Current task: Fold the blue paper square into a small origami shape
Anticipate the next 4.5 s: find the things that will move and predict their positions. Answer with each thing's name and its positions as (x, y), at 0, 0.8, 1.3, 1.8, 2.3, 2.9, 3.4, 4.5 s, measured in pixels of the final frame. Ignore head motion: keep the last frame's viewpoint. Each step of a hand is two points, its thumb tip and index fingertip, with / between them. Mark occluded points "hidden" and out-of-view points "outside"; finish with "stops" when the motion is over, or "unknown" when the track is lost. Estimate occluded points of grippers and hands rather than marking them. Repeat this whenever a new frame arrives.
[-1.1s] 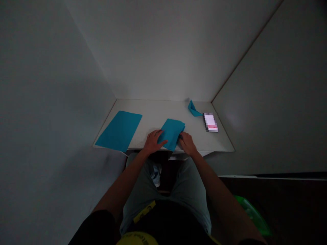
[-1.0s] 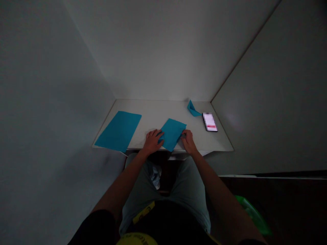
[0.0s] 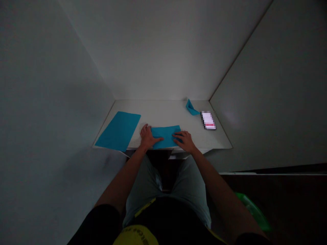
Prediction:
blue origami paper sheet: (166, 136) (170, 136) (166, 136) (167, 139) (167, 141) (166, 145) (168, 140) (169, 145)
left hand: (162, 138)/(152, 127) (162, 141)/(165, 136) (163, 141)/(165, 135) (163, 146)/(164, 138) (159, 139)/(161, 134) (155, 152)/(159, 146) (159, 137)/(158, 130) (158, 145)/(157, 137)
right hand: (174, 140)/(172, 136) (173, 139)/(181, 124) (171, 145)/(169, 138) (172, 147)/(172, 139) (177, 138)/(175, 133) (178, 152)/(172, 145) (176, 135)/(177, 131) (179, 143)/(178, 133)

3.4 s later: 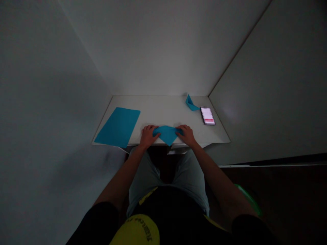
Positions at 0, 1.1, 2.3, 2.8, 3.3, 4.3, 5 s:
blue origami paper sheet: (168, 135) (169, 140) (169, 140) (168, 141) (172, 128) (171, 129) (171, 131)
left hand: (159, 132)/(158, 125) (158, 140)/(157, 132) (156, 136)/(158, 135) (158, 145)/(159, 137) (159, 127)/(157, 129) (161, 133)/(160, 133) (164, 136)/(162, 131)
right hand: (176, 130)/(177, 127) (179, 137)/(178, 128) (180, 137)/(180, 136) (180, 144)/(179, 140) (183, 129)/(185, 128) (181, 132)/(182, 130) (178, 129)/(177, 125)

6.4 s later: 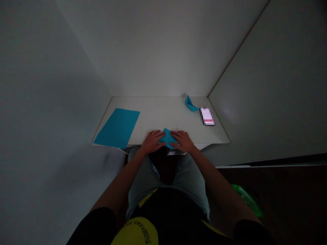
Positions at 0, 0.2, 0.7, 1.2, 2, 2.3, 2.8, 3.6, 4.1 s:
blue origami paper sheet: (168, 138) (168, 142) (170, 134) (170, 129) (169, 132) (167, 131) (166, 134) (169, 127) (168, 131)
left hand: (165, 144)/(167, 135) (163, 148)/(167, 139) (163, 131)/(165, 131) (167, 134)/(167, 132) (169, 139)/(168, 129) (163, 133)/(165, 127) (165, 133)/(165, 130) (159, 126)/(156, 129) (162, 128)/(160, 133)
right hand: (171, 144)/(169, 134) (173, 151)/(170, 137) (178, 130)/(175, 130) (174, 132)/(178, 129) (168, 135)/(167, 128) (173, 131)/(170, 129) (170, 133)/(170, 133) (179, 126)/(180, 127) (174, 130)/(177, 134)

